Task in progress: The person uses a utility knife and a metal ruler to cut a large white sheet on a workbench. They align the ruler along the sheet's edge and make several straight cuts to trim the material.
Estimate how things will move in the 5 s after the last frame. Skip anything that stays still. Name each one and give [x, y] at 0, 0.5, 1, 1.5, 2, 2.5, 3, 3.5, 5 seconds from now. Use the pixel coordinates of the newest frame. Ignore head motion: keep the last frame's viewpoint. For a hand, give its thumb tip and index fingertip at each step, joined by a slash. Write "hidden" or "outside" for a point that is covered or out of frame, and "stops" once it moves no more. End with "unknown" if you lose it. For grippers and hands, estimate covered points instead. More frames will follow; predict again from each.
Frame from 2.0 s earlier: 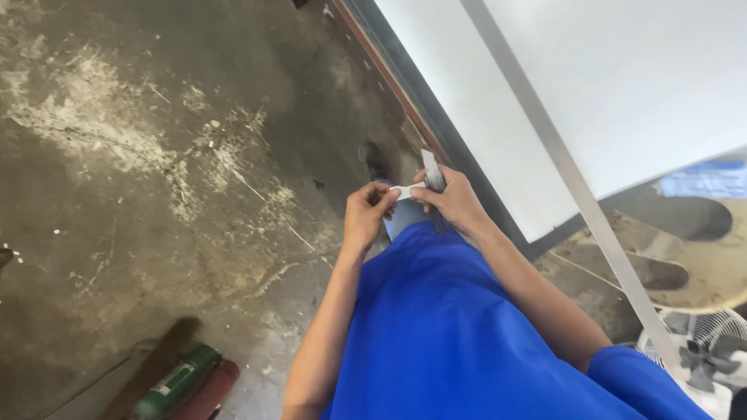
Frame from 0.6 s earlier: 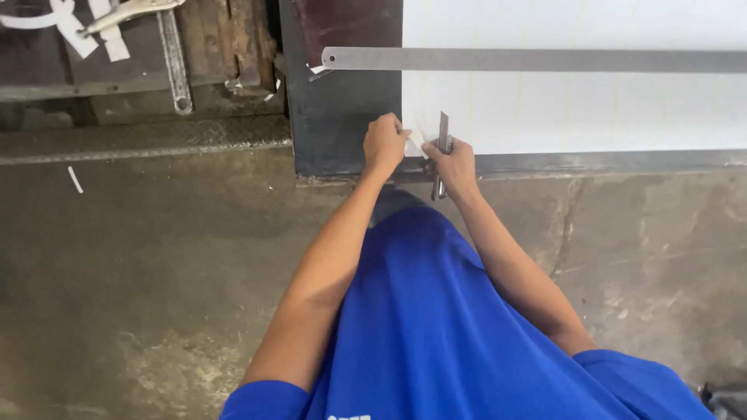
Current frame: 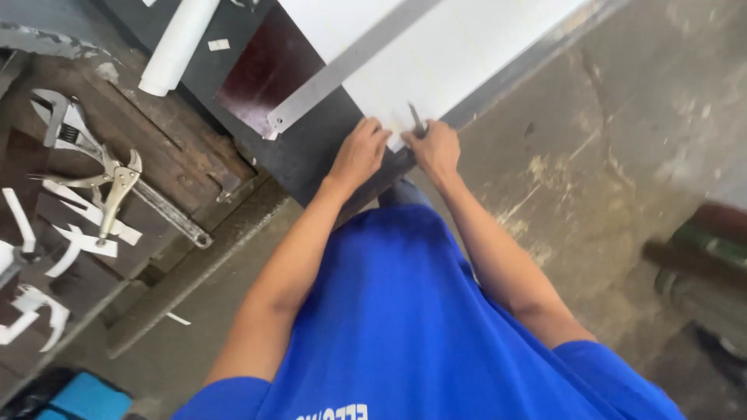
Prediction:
utility knife: [420, 131] [427, 153] [424, 155] [422, 159] [424, 159] [422, 159] [403, 181] [369, 185] [408, 170]
left hand: [386, 139]/[390, 137] [391, 137]/[383, 133] [393, 136]/[381, 128] [392, 141]/[381, 132] [393, 143]/[381, 132] [391, 143]/[378, 131] [392, 145]/[380, 132] [390, 144]/[379, 130] [389, 118]/[383, 115]
right hand: [405, 133]/[421, 137] [406, 146]/[417, 154] [400, 142]/[420, 156] [401, 147]/[417, 154] [401, 146]/[418, 157] [399, 146]/[417, 157] [398, 172]/[396, 179] [381, 173]/[372, 186] [394, 150]/[405, 166]

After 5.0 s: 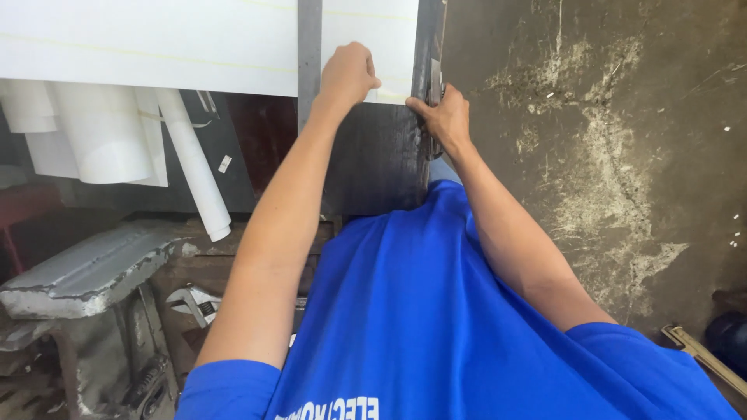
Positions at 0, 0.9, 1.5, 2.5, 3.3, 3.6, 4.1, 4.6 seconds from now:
utility knife: [435, 103] [437, 101] [437, 101] [437, 101] [418, 154] [375, 161] stops
left hand: [380, 80]/[374, 83] [387, 96]/[376, 88] [389, 96]/[374, 89] [387, 91]/[375, 86] [384, 94]/[379, 80] stops
right hand: [408, 100]/[429, 102] [410, 101]/[430, 103] [409, 101]/[430, 103] [410, 99]/[430, 103] [409, 131]/[422, 141] [385, 139]/[382, 145] [392, 136]/[387, 143] [383, 128]/[384, 138]

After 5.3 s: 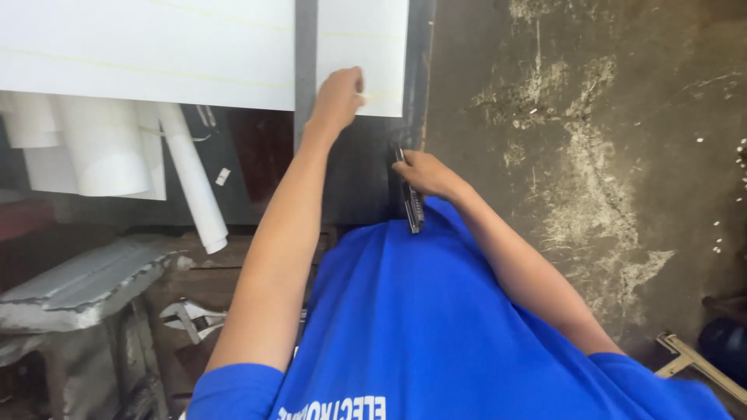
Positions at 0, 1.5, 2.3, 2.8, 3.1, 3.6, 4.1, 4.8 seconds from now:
utility knife: [409, 192] outside outside outside outside outside outside outside
long metal ruler: [306, 41] [306, 41] [306, 41] [306, 41] [306, 41] [306, 41] outside outside
small white paper piece: [365, 99] [458, 31] outside outside outside outside outside outside
left hand: [358, 98]/[358, 95] [373, 105]/[361, 112] [381, 100]/[362, 106] [383, 95]/[366, 105] [365, 0]/[361, 6] outside outside outside
right hand: [398, 163]/[404, 174] [468, 14]/[466, 14] outside outside outside outside outside outside

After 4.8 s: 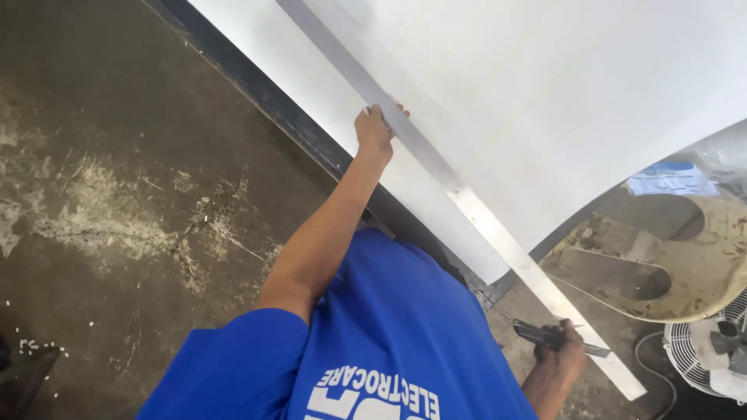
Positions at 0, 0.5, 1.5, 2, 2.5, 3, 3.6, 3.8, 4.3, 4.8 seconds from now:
utility knife: [551, 338] [551, 349] [537, 343] [544, 346] [555, 312] [278, 6] outside outside outside outside
long metal ruler: [409, 134] [392, 174] [377, 175] [385, 162] [382, 160] [336, 117] [337, 108] [339, 112] [345, 119] [352, 124]
small white paper piece: [369, 111] [355, 150] [334, 140] [349, 140] [296, 117] hidden hidden hidden hidden hidden
left hand: [377, 106]/[386, 101] [360, 148]/[368, 162] [355, 148]/[321, 119] [367, 145]/[333, 115] [294, 113]/[295, 101] [253, 24]/outside [274, 45]/outside stops
right hand: [570, 323]/[569, 327] [562, 330]/[566, 337] [551, 324]/[558, 333] [556, 326]/[556, 330] [540, 298]/[543, 300] [273, 15]/[282, 14] outside outside outside outside

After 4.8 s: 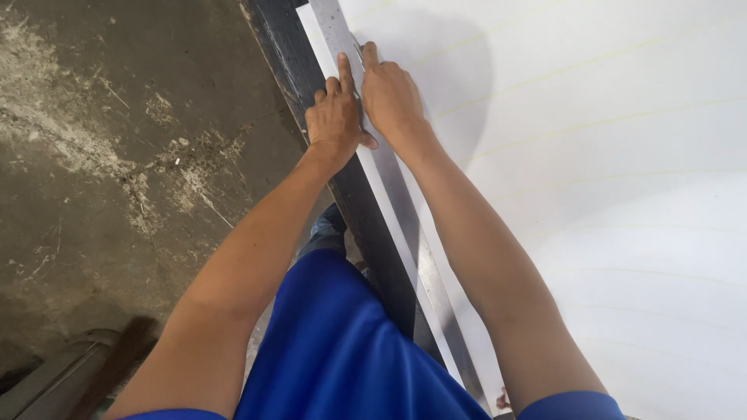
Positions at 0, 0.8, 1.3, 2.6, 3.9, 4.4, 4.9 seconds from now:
utility knife: [361, 52] [402, 167] [403, 167] hidden [442, 284] [445, 291] [447, 297]
long metal ruler: [403, 210] [415, 239] [427, 267] [432, 271] [441, 316] [462, 349] [458, 344]
left hand: [376, 145]/[339, 56] [376, 133]/[336, 49] [414, 236]/[389, 181] [417, 231]/[387, 173] [415, 251]/[397, 223] [451, 316]/[429, 277] [446, 309]/[423, 271]
right hand: [375, 85]/[371, 49] [408, 183]/[409, 158] [409, 188]/[411, 160] [400, 169]/[407, 176] [454, 305]/[450, 276] [441, 286]/[443, 290] [452, 319]/[455, 291]

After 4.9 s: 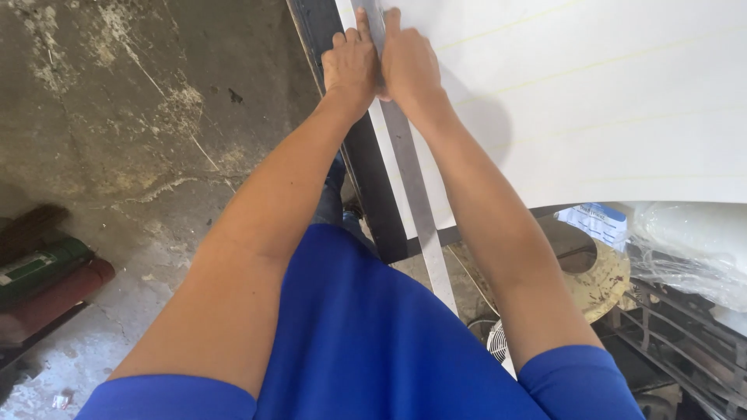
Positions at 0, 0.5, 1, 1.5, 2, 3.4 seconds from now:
utility knife: [383, 23] [412, 128] [419, 149] [419, 165] [437, 221] [504, 280]
long metal ruler: [403, 146] [401, 135] [405, 128] [406, 140] [416, 168] [439, 136]
left hand: [390, 96]/[358, 7] [394, 91]/[357, 20] [402, 154]/[390, 98] [411, 168]/[394, 112] [419, 180]/[394, 112] [408, 234]/[415, 188]
right hand: [390, 70]/[394, 13] [420, 148]/[422, 121] [428, 171]/[431, 142] [419, 186]/[428, 159] [436, 234]/[442, 212] [493, 278]/[504, 276]

